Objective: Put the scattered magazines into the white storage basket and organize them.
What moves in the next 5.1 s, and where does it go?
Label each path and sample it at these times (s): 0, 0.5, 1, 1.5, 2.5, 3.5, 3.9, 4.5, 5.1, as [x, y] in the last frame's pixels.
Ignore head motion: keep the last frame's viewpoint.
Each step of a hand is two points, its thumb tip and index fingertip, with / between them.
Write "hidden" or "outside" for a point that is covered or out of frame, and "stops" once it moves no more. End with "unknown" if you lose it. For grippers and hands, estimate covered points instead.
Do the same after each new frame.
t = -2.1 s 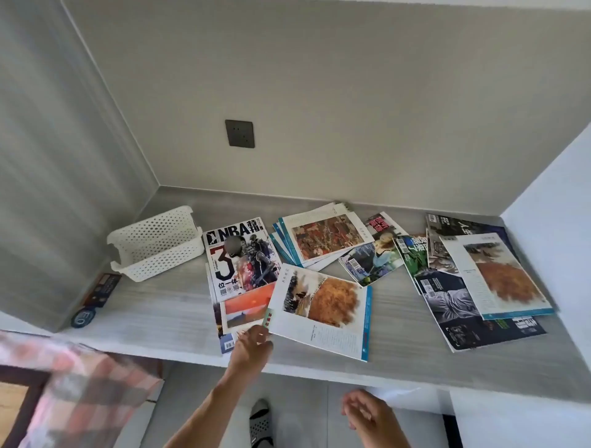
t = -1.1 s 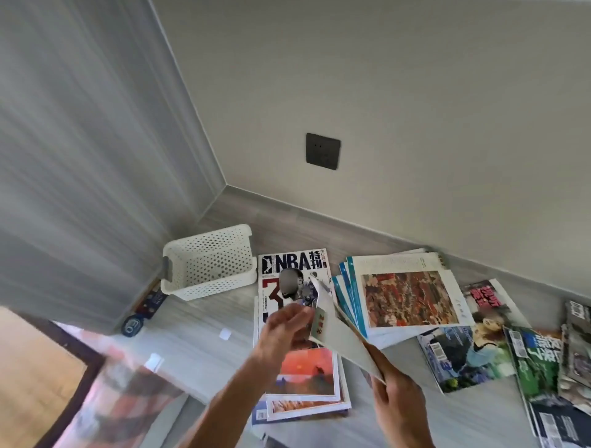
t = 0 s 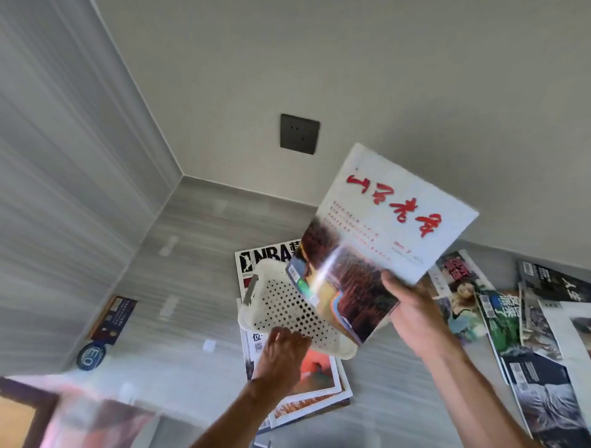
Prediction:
white perforated storage basket: [291, 311] [292, 345] [293, 331] [309, 341] [305, 365] stops
white magazine with autumn forest cover: [374, 245] [294, 287] [284, 277] [284, 277] [284, 277] [284, 277] [284, 277] [284, 277] hidden
white magazine with pink cover: [395, 276] [395, 276] [395, 276] [395, 279] [420, 350] [420, 331] [330, 323] [295, 285] [303, 287]
left hand: [289, 367]/[304, 350] [276, 396]/[290, 374] [278, 369]/[293, 359] [307, 380]/[306, 349] [388, 439]/[395, 405] [417, 349]/[412, 329] [311, 336]/[310, 311] [246, 280]/[253, 270] [261, 273]/[270, 260]
right hand: [371, 284]/[369, 262] [327, 303]/[326, 289] [358, 336]/[361, 323] [387, 326]/[383, 294] [424, 374]/[431, 387] [392, 395]/[392, 362] [357, 345]/[356, 306] [333, 298]/[328, 285] [343, 297]/[338, 278]

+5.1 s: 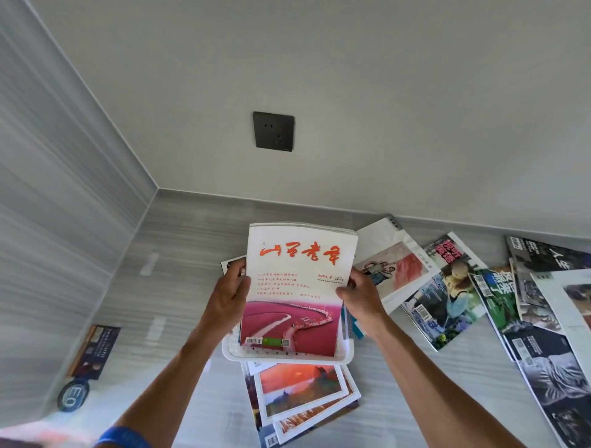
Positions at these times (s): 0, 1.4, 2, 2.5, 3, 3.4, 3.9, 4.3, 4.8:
white magazine with night city cover: [390, 266] [418, 345] [482, 334] [314, 256] [290, 298] [293, 301] [302, 299] stops
white magazine with lotus cover: hidden [388, 271] [388, 271] [388, 271] [388, 271] [388, 271] [382, 270] [423, 268] [320, 294]
left hand: [249, 280]/[257, 265] [421, 404]/[417, 358] [431, 363]/[434, 360] [259, 300]/[271, 281] [240, 325]/[244, 329] [254, 340]/[256, 320] [311, 370]/[322, 360] [354, 325]/[347, 303] [319, 313]/[318, 292]
right hand: [339, 295]/[331, 275] [486, 402]/[465, 389] [480, 398]/[484, 371] [365, 287]/[360, 282] [329, 313]/[327, 296] [388, 333]/[389, 318] [392, 298]/[394, 295] [406, 296]/[410, 272] [358, 333]/[371, 287]

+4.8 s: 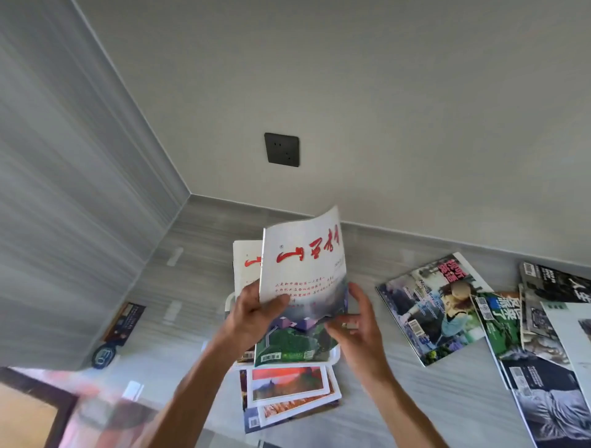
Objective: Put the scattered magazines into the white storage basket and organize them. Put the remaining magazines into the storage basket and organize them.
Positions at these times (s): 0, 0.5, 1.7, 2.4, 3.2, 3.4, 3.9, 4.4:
white magazine with lotus cover: [301, 291] [280, 301] [266, 294] [266, 294] [266, 294] [266, 294] [266, 294] hidden
white magazine with autumn forest cover: [573, 346] [573, 346] outside [544, 419] [402, 336] [327, 324] [270, 273] [283, 298]
left hand: [289, 302]/[291, 285] [230, 303]/[239, 285] [502, 413]/[511, 374] [484, 406]/[488, 379] [394, 343]/[394, 330] [334, 333]/[332, 309] [222, 288]/[222, 265] [236, 312]/[238, 300]
right hand: [322, 325]/[338, 286] [316, 300]/[308, 295] outside [548, 435]/[589, 440] [397, 405]/[390, 362] [375, 338]/[375, 301] [310, 296]/[303, 294] [324, 314]/[318, 307]

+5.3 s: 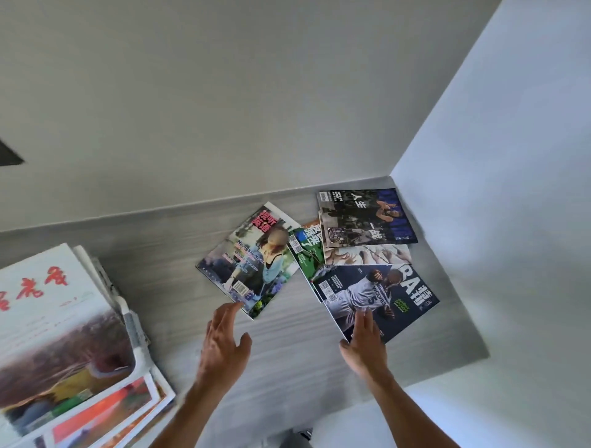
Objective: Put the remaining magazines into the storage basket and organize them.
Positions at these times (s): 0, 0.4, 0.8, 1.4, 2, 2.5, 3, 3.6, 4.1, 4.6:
navy NBA magazine with Wolves player: [371, 298] [356, 316] [351, 340] [268, 302] [23, 318] [57, 334] [40, 338] stops
NBA magazine with black and white covers: [366, 217] [366, 217] [366, 217] [366, 217] [366, 217] [366, 217] [366, 217] [363, 220] [303, 303] [300, 315]
magazine showing woman surrounded by hands: [368, 255] [368, 255] [368, 255] [368, 255] [368, 255] [368, 255] [368, 255] [368, 255] [349, 309] [340, 301]
left hand: [247, 338]/[245, 305] [289, 333]/[287, 308] [320, 330]/[312, 320] [205, 358]/[209, 344] outside outside [155, 339]/[154, 316] [267, 324]/[264, 298] [276, 338]/[273, 316] [269, 329]/[264, 331]
right hand: [339, 339]/[360, 309] [319, 385]/[333, 344] [352, 375]/[346, 362] [292, 312]/[296, 316] [73, 297]/[60, 305] [97, 319]/[97, 301] [266, 316]/[264, 304] [350, 268]/[351, 236] [342, 352]/[317, 335] [346, 351]/[335, 317]

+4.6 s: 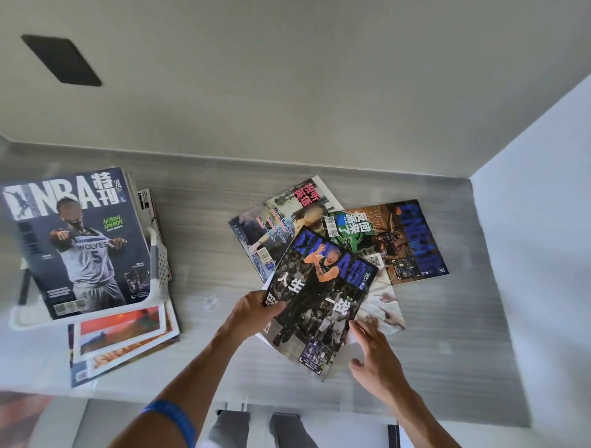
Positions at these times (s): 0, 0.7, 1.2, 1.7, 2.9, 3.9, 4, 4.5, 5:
NBA magazine with black and white covers: [316, 300] [287, 298] [234, 294] [207, 280] [84, 235] stops
magazine showing woman surrounded by hands: [377, 305] [377, 305] [377, 305] [377, 305] [347, 302] [312, 336] [307, 337] [274, 313] [236, 315]
left hand: [276, 303]/[272, 304] [232, 315]/[235, 300] [219, 293]/[220, 290] [132, 288]/[128, 300] [168, 309]/[174, 293] [289, 321]/[296, 319] [275, 324]/[278, 307] [275, 336]/[276, 325] [188, 321]/[193, 310]
right hand: [351, 355]/[351, 315] [307, 302]/[310, 298] [243, 319]/[262, 269] [229, 284]/[224, 281] [261, 316]/[280, 302] [328, 363]/[348, 340] [329, 356]/[352, 342] [291, 338]/[274, 328] [263, 319]/[261, 318]

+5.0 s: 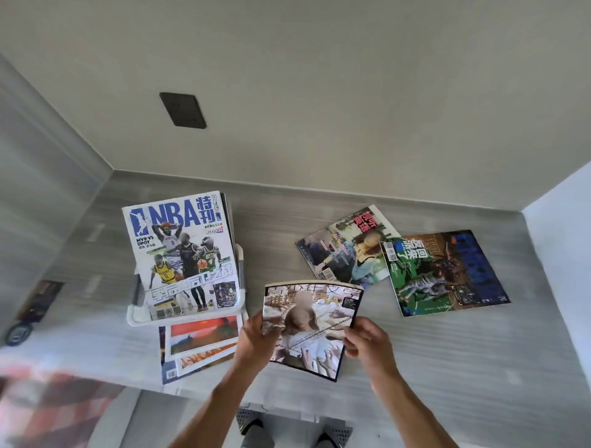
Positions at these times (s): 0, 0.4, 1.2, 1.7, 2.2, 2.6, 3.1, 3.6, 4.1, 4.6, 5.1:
white perforated storage basket: [187, 316] [187, 316] [187, 316] [187, 316] [187, 316] [187, 316] [187, 316] [187, 316] [187, 316] [225, 321] [265, 287]
magazine showing woman surrounded by hands: [309, 328] [232, 254] [178, 265] [181, 263] [181, 263] [181, 263] [181, 263] [181, 263] [181, 263] hidden hidden
green and brown NBA magazine: [445, 272] [445, 272] [445, 272] [445, 272] [431, 283] [387, 342] [396, 330] [317, 300] [174, 222] [188, 257] [242, 219]
left hand: [277, 327]/[280, 318] [174, 264]/[181, 255] [150, 288]/[151, 268] [302, 327]/[308, 298] [335, 342]/[341, 315] [343, 340]/[342, 311] [369, 323]/[378, 331] [266, 301]/[270, 303] [119, 248]/[119, 226] [142, 306]/[144, 288] [197, 277]/[198, 249]
right hand: [343, 331]/[343, 329] [263, 254]/[262, 252] [226, 309]/[219, 299] [369, 332]/[375, 310] [385, 330]/[401, 300] [406, 400]/[405, 368] [413, 365]/[427, 344] [351, 304]/[355, 310] [216, 224]/[210, 220] [232, 288]/[243, 275] [282, 269]/[285, 246]

